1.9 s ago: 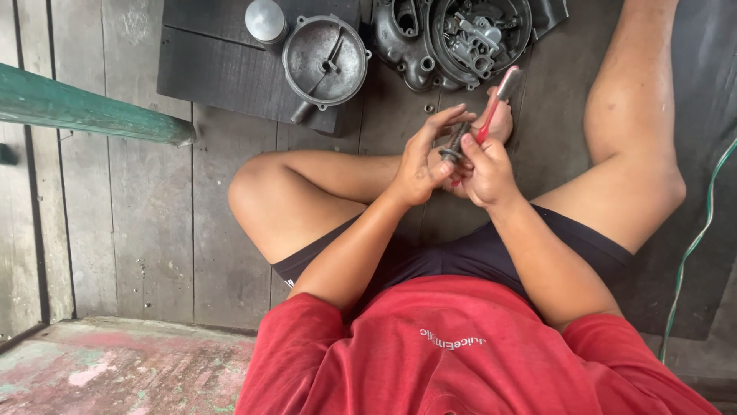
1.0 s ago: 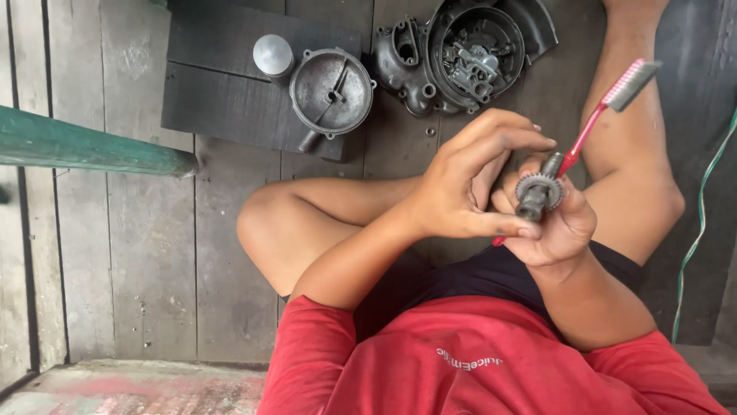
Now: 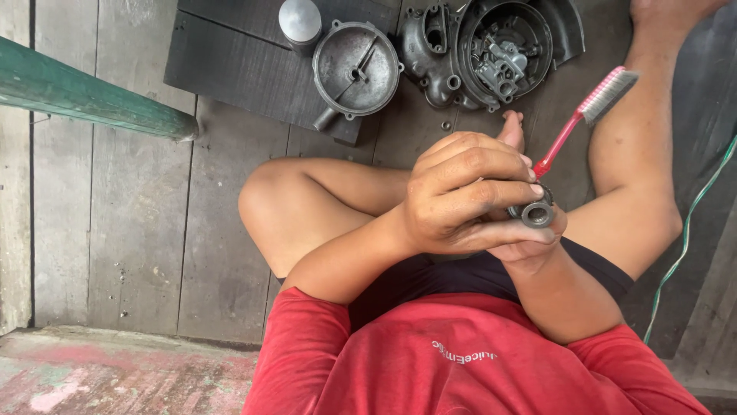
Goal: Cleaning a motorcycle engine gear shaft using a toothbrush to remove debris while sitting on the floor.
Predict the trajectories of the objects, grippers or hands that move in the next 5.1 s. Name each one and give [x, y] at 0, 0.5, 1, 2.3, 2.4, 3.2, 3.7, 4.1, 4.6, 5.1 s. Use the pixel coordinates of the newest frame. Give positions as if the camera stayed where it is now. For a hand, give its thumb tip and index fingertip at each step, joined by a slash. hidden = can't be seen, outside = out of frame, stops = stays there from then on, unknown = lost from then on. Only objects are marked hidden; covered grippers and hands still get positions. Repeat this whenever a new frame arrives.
metal gear shaft: [536, 210] [512, 183] [505, 153] [492, 176] [489, 175] [500, 142] [482, 175] [475, 167] [482, 172] [349, 74]
red toothbrush: [567, 133] [554, 131] [553, 163] [548, 191] [545, 192] [528, 201] [540, 174] [594, 173] [489, 194] [434, 144]
left hand: [546, 232]/[536, 193] [534, 207]/[539, 170] [514, 164]/[535, 137] [508, 193]/[510, 167] [506, 190]/[509, 164] [493, 149]/[508, 137] [492, 168]/[485, 184] [470, 164]/[490, 175] [482, 163]/[489, 175] [342, 56]/[357, 68]
right hand: [523, 151]/[488, 138] [521, 158]/[501, 147] [557, 174]/[518, 149] [554, 200]/[547, 188] [552, 203]/[543, 190] [539, 212]/[516, 211] [561, 173]/[558, 166] [603, 180]/[600, 164] [487, 202]/[487, 189] [449, 150]/[459, 127]

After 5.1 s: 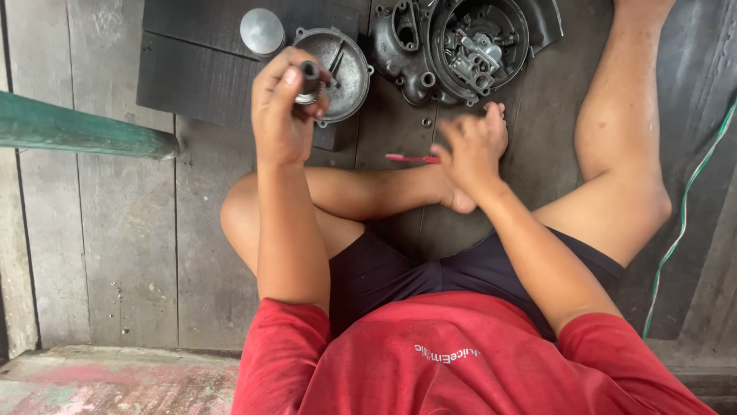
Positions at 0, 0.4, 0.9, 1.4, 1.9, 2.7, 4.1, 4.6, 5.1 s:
metal gear shaft: [307, 85] [280, 66] [241, 58] [202, 62] [214, 69] [246, 56] [436, 166] [437, 154] [434, 151]
red toothbrush: [424, 159] [424, 159] [424, 159] [424, 159] [424, 159] [413, 141] [473, 184] [471, 176] [465, 170]
round metal cover with spout: [336, 75] [336, 75] [336, 75] [442, 100] [371, 112] [315, 77] stops
silver carburetor: [474, 58] [484, 40] [514, 10] [503, 20] stops
left hand: [297, 69]/[317, 78] [267, 47]/[292, 64] [220, 42]/[254, 51] [169, 50]/[212, 51] [179, 46]/[223, 45] [226, 38]/[257, 47] [456, 166]/[461, 163] [453, 154]/[459, 147] [458, 159]/[455, 145]
right hand: [433, 146]/[441, 123] [481, 57]/[498, 26] [450, 50]/[478, 7] [461, 121]/[485, 105] [399, 121]/[400, 113] [419, 145]/[420, 137] [472, 187]/[469, 178] [468, 181]/[467, 172] [465, 178]/[467, 167]

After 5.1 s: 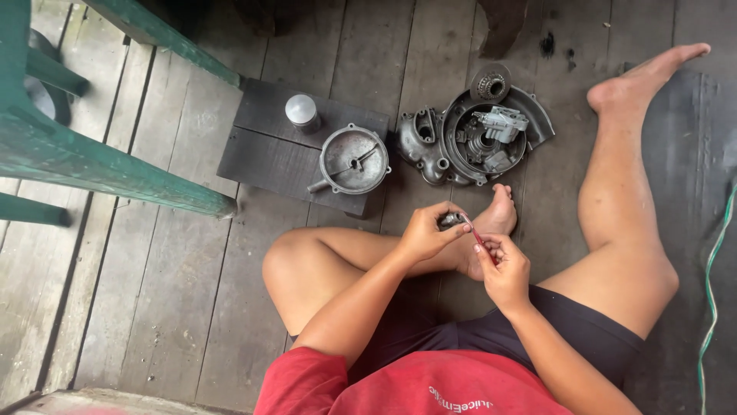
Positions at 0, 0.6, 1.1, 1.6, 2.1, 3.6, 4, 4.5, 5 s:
metal gear shaft: [449, 219] [462, 232] [459, 231] [460, 234] [451, 244] [412, 225] [446, 293] outside [600, 273]
red toothbrush: [478, 237] [505, 239] [485, 242] [480, 250] [479, 253] [492, 243] [509, 269] outside [720, 337]
left hand: [470, 227]/[467, 215] [474, 233]/[473, 230] [470, 236]/[469, 227] [469, 237]/[468, 229] [464, 252]/[463, 249] [421, 209]/[423, 221] [446, 273]/[456, 293] outside [621, 286]/[592, 265]
right hand: [478, 245]/[480, 235] [498, 241]/[490, 239] [482, 246]/[482, 246] [476, 257]/[474, 262] [482, 257]/[476, 254] [495, 249]/[489, 240] [513, 276]/[505, 272] [729, 241]/[726, 246] [729, 325]/[705, 317]

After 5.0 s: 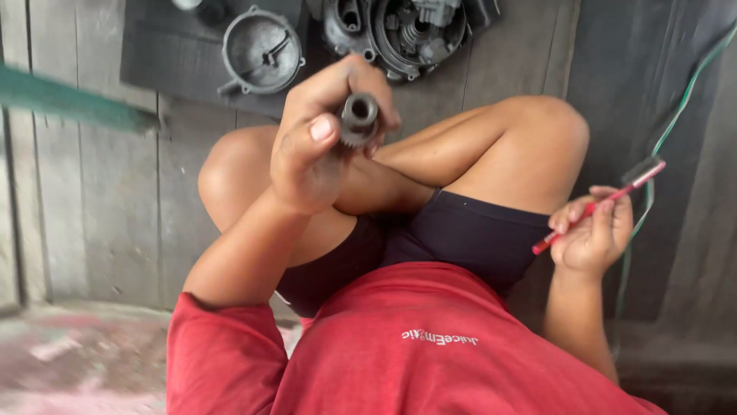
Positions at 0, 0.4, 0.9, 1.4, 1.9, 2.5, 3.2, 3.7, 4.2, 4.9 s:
metal gear shaft: [358, 121] [315, 89] [357, 141] [339, 67] [324, 52] [331, 63] [343, 67] [356, 68] [352, 73] [335, 77]
red toothbrush: [599, 205] [633, 170] [552, 95] [501, 114] [411, 24] [408, 20] [405, 25] [403, 78] [391, 83] [393, 97]
left hand: [331, 122]/[386, 122] [313, 86]/[331, 87] [365, 144]/[385, 145] [350, 70]/[354, 72] [326, 49]/[336, 48] [335, 62]/[344, 65] [347, 67]/[355, 70] [357, 65]/[368, 67] [359, 71]/[366, 66] [342, 77]/[352, 78]
right hand: [613, 194]/[597, 189] [630, 170]/[614, 162] [559, 93]/[539, 90] [503, 104]/[500, 100] [407, 38]/[398, 38] [406, 32]/[396, 33] [403, 37]/[393, 40] [406, 80]/[394, 92] [392, 79]/[389, 86] [394, 95]/[393, 111]

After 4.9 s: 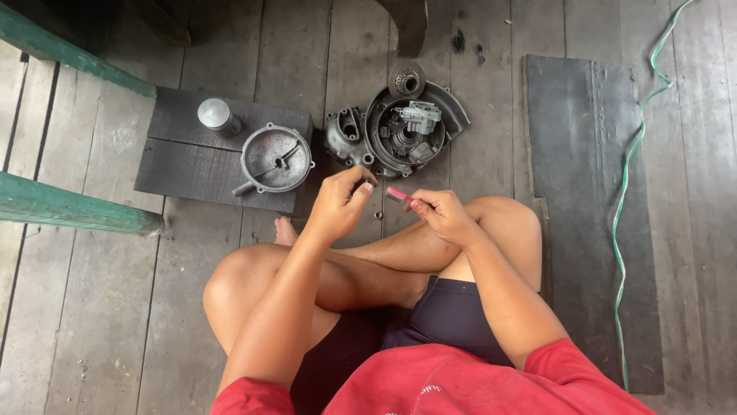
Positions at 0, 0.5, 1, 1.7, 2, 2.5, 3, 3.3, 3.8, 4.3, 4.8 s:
metal gear shaft: [362, 186] [369, 191] [376, 195] [379, 209] [381, 206] [379, 207] [379, 201] [384, 208] [382, 215] [385, 230] [393, 231]
red toothbrush: [409, 199] [395, 200] [401, 203] [402, 214] [404, 212] [403, 211] [403, 208] [408, 212] [422, 233] [405, 231] [410, 232]
left hand: [370, 186]/[376, 185] [373, 192]/[377, 192] [386, 194]/[383, 195] [392, 210]/[382, 210] [393, 207]/[383, 206] [393, 209]/[381, 209] [393, 203]/[384, 201] [399, 211]/[386, 208] [399, 216]/[396, 216] [392, 232]/[394, 230] [397, 235]/[390, 230]
right hand: [410, 198]/[408, 211] [398, 200]/[397, 215] [404, 206]/[402, 224] [405, 215]/[405, 228] [406, 213]/[406, 227] [406, 211]/[404, 225] [406, 208]/[404, 224] [408, 209]/[405, 222] [422, 231]/[417, 242] [405, 236]/[400, 242] [401, 235]/[404, 243]

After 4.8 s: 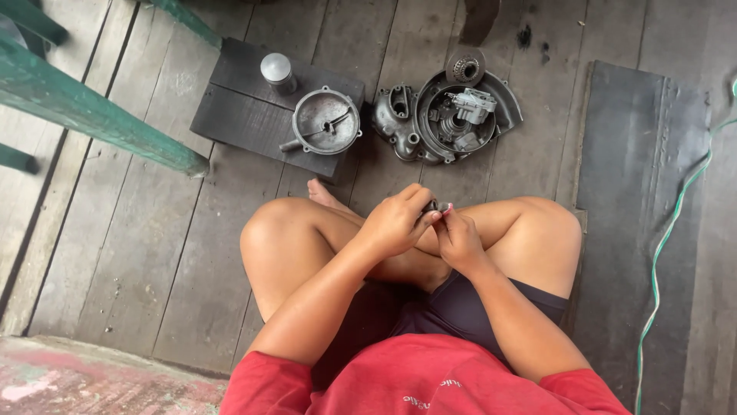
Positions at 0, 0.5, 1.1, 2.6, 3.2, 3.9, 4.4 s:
metal gear shaft: [432, 207] [432, 210] [428, 207] [424, 203] [417, 195] [403, 186] [411, 195]
red toothbrush: [446, 216] [443, 215] [434, 217] [436, 203] [440, 205] [456, 202] [452, 202]
left hand: [436, 212]/[429, 206] [436, 218]/[430, 208] [432, 210]/[428, 201] [434, 206]/[428, 199] [427, 194]/[425, 184] [409, 187]/[413, 180] [418, 196]/[419, 188]
right hand: [436, 217]/[437, 226] [434, 218]/[433, 229] [426, 221]/[427, 228] [424, 216]/[427, 218] [428, 215]/[429, 215] [462, 210]/[448, 192] [461, 208]/[448, 198]

